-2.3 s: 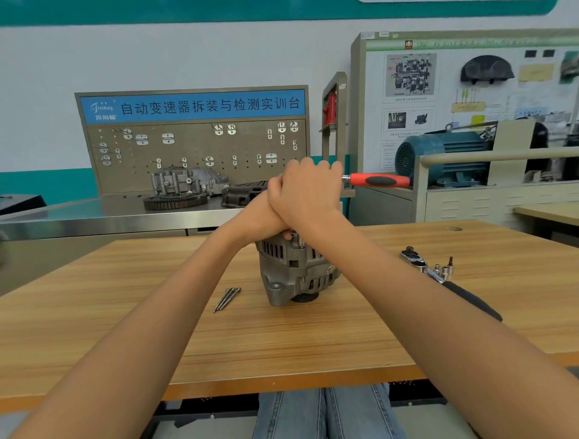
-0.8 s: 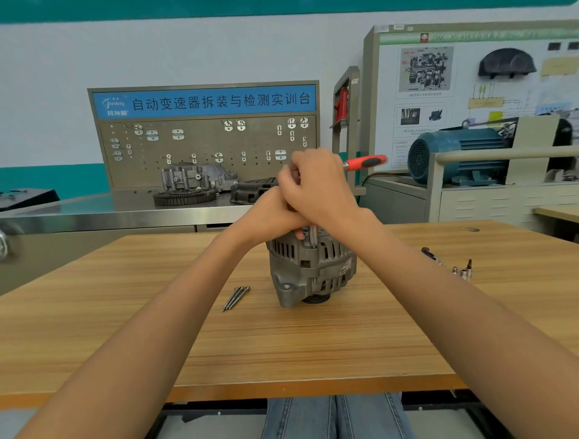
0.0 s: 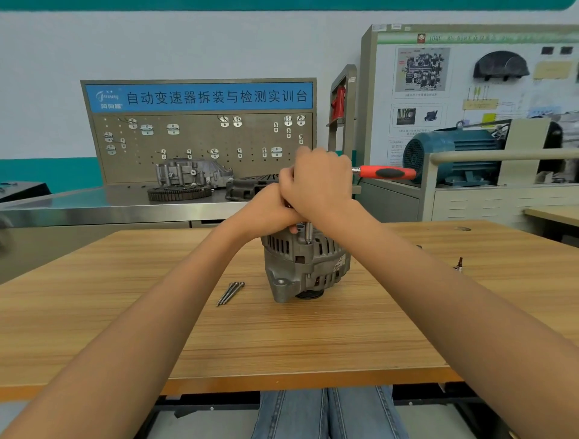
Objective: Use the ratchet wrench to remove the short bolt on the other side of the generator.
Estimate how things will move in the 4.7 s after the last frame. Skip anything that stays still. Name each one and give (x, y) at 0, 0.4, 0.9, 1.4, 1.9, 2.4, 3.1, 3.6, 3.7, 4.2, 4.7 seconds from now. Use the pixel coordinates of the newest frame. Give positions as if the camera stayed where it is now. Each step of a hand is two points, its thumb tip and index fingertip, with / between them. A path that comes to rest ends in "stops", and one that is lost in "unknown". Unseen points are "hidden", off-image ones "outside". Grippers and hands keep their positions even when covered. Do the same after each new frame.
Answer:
red-handled ratchet wrench with socket extension: (360, 171) (309, 180) (359, 171) (309, 180) (359, 170) (310, 176) (353, 166) (309, 224) (352, 168) (345, 168) (364, 172)
left hand: (308, 215)/(313, 211) (318, 210)/(311, 211) (299, 207)/(308, 200) (319, 208)/(311, 210) (297, 206)/(309, 201) (318, 208)/(312, 211) (300, 205)/(310, 201) (311, 212)/(307, 210) (301, 208)/(309, 199) (309, 211)/(309, 210) (300, 203)/(311, 192)
right hand: (288, 157)/(300, 166) (298, 145)/(306, 166) (283, 160)/(299, 161) (300, 146)/(307, 167) (288, 160)/(303, 157) (298, 151)/(301, 171) (284, 161)/(292, 168) (291, 149)/(301, 172) (288, 158)/(294, 177) (290, 148)/(298, 175) (285, 161)/(300, 168)

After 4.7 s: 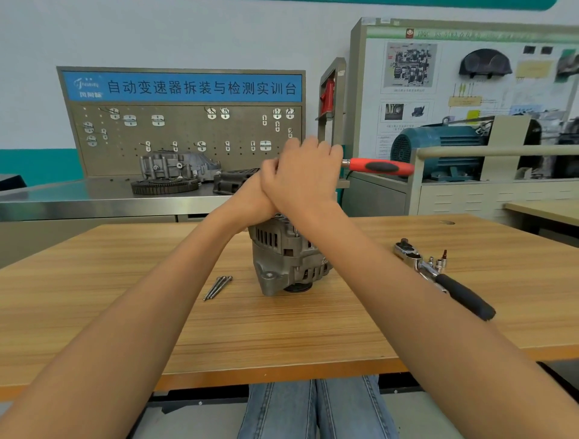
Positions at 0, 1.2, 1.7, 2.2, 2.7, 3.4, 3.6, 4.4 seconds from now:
red-handled ratchet wrench with socket extension: (353, 165) (340, 160) (297, 217) (346, 160) (298, 174) (347, 159) (330, 153) (333, 158)
left hand: (289, 196)/(300, 184) (294, 203)/(301, 201) (295, 204)/(296, 206) (289, 197)/(299, 198) (305, 201)/(301, 206) (287, 198)/(297, 193) (296, 205)/(298, 207) (290, 207)/(294, 206)
right hand: (274, 153)/(288, 160) (278, 143)/(281, 170) (282, 142)/(284, 167) (272, 152)/(280, 159) (295, 134)/(295, 157) (276, 153)/(283, 157) (285, 140)/(287, 164) (285, 140)/(284, 165)

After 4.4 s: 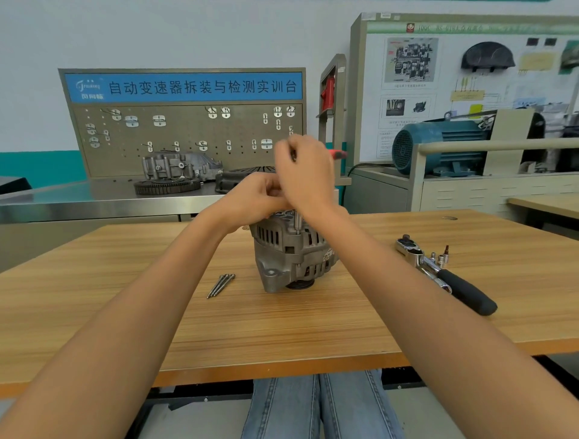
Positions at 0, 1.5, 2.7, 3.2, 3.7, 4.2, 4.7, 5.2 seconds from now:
red-handled ratchet wrench with socket extension: (333, 155) (349, 159) (347, 154) (285, 170) (328, 154) (336, 149) (353, 158) (298, 167)
left hand: (291, 205)/(295, 204) (286, 198)/(288, 191) (289, 195)/(296, 186) (300, 201)/(292, 212) (293, 204)/(297, 211) (292, 198)/(303, 191) (294, 192)/(301, 188) (309, 191)/(316, 203)
right hand: (284, 138)/(284, 163) (274, 152)/(289, 152) (268, 146)/(278, 157) (271, 133)/(275, 155) (279, 141)/(281, 163) (268, 143)/(277, 167) (274, 155)/(288, 158) (290, 129)/(297, 153)

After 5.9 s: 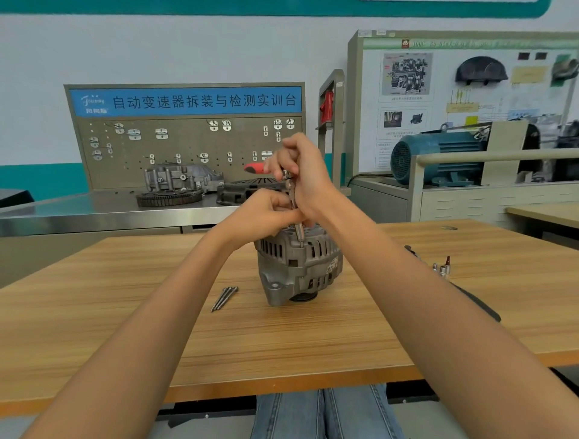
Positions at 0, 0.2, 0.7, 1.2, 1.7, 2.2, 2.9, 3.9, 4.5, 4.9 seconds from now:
red-handled ratchet wrench with socket extension: (286, 174) (317, 159) (299, 182) (346, 167) (297, 170) (353, 174) (295, 170) (302, 178) (356, 173) (300, 187)
left hand: (312, 216)/(302, 231) (286, 214)/(295, 210) (316, 211)/(315, 227) (294, 211)/(301, 212) (311, 211)/(313, 221) (287, 212)/(295, 197) (309, 212)/(313, 223) (314, 207)/(317, 222) (286, 212)/(296, 206) (312, 207)/(316, 219)
right hand: (279, 143)/(287, 170) (268, 158)/(267, 181) (289, 150)/(296, 171) (274, 162)/(284, 180) (296, 139)/(307, 164) (278, 168)/(291, 167) (294, 139)/(295, 166) (294, 141)/(295, 167) (277, 173)/(292, 169) (290, 146)/(293, 172)

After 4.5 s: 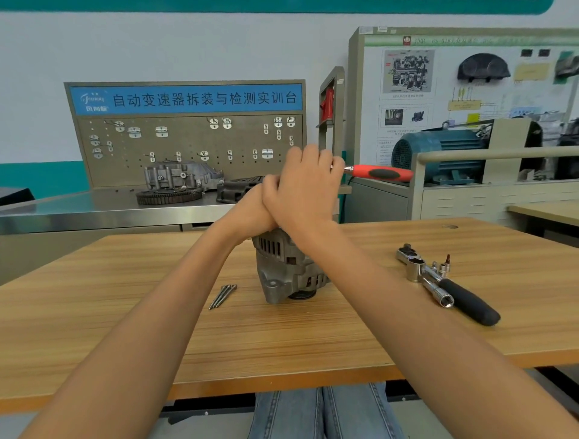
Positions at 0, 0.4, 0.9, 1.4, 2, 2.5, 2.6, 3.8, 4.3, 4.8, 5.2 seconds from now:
red-handled ratchet wrench with socket extension: (355, 170) (298, 184) (357, 171) (300, 178) (334, 163) (297, 198) (350, 166) (352, 167) (338, 162) (278, 164) (355, 171)
left hand: (284, 210)/(294, 203) (310, 204)/(315, 216) (278, 208)/(291, 204) (310, 202)/(317, 208) (305, 206)/(307, 206) (304, 208)/(308, 215) (286, 207)/(290, 214) (291, 202)/(298, 194) (291, 205)/(298, 209) (307, 207)/(307, 213) (289, 207)/(292, 208)
right hand: (275, 170)/(291, 166) (289, 142)/(291, 169) (278, 171)/(290, 171) (293, 134)/(299, 165) (272, 144)/(283, 173) (277, 147)/(281, 175) (270, 165)/(287, 172) (273, 166)/(294, 160) (276, 157)/(279, 167) (299, 131)/(297, 158) (280, 173)/(288, 163)

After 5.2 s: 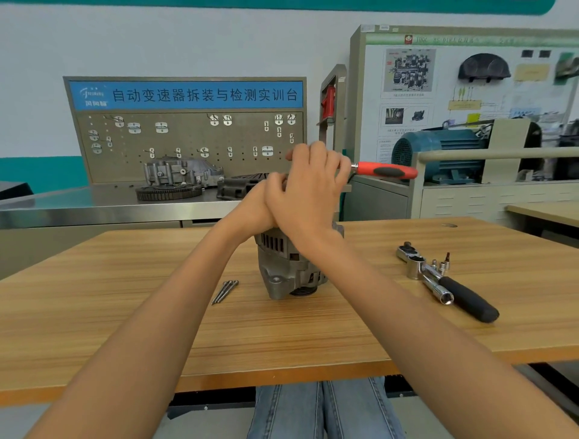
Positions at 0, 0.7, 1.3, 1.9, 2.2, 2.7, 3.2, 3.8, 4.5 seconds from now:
red-handled ratchet wrench with socket extension: (359, 168) (292, 162) (303, 218) (345, 161) (344, 156) (271, 163) (349, 158) (298, 169) (343, 158)
left hand: (292, 204)/(296, 205) (309, 203)/(307, 205) (307, 205)/(307, 211) (289, 206)/(298, 203) (293, 206)/(300, 192) (311, 211)/(315, 215) (296, 200)/(302, 193) (313, 209)/(304, 213) (298, 207)/(302, 204)
right hand: (284, 170)/(292, 160) (299, 138)/(294, 160) (297, 131)/(294, 161) (282, 158)/(287, 167) (274, 149)/(282, 161) (296, 132)/(305, 159) (275, 160)/(291, 157) (287, 140)/(291, 164) (279, 147)/(283, 170)

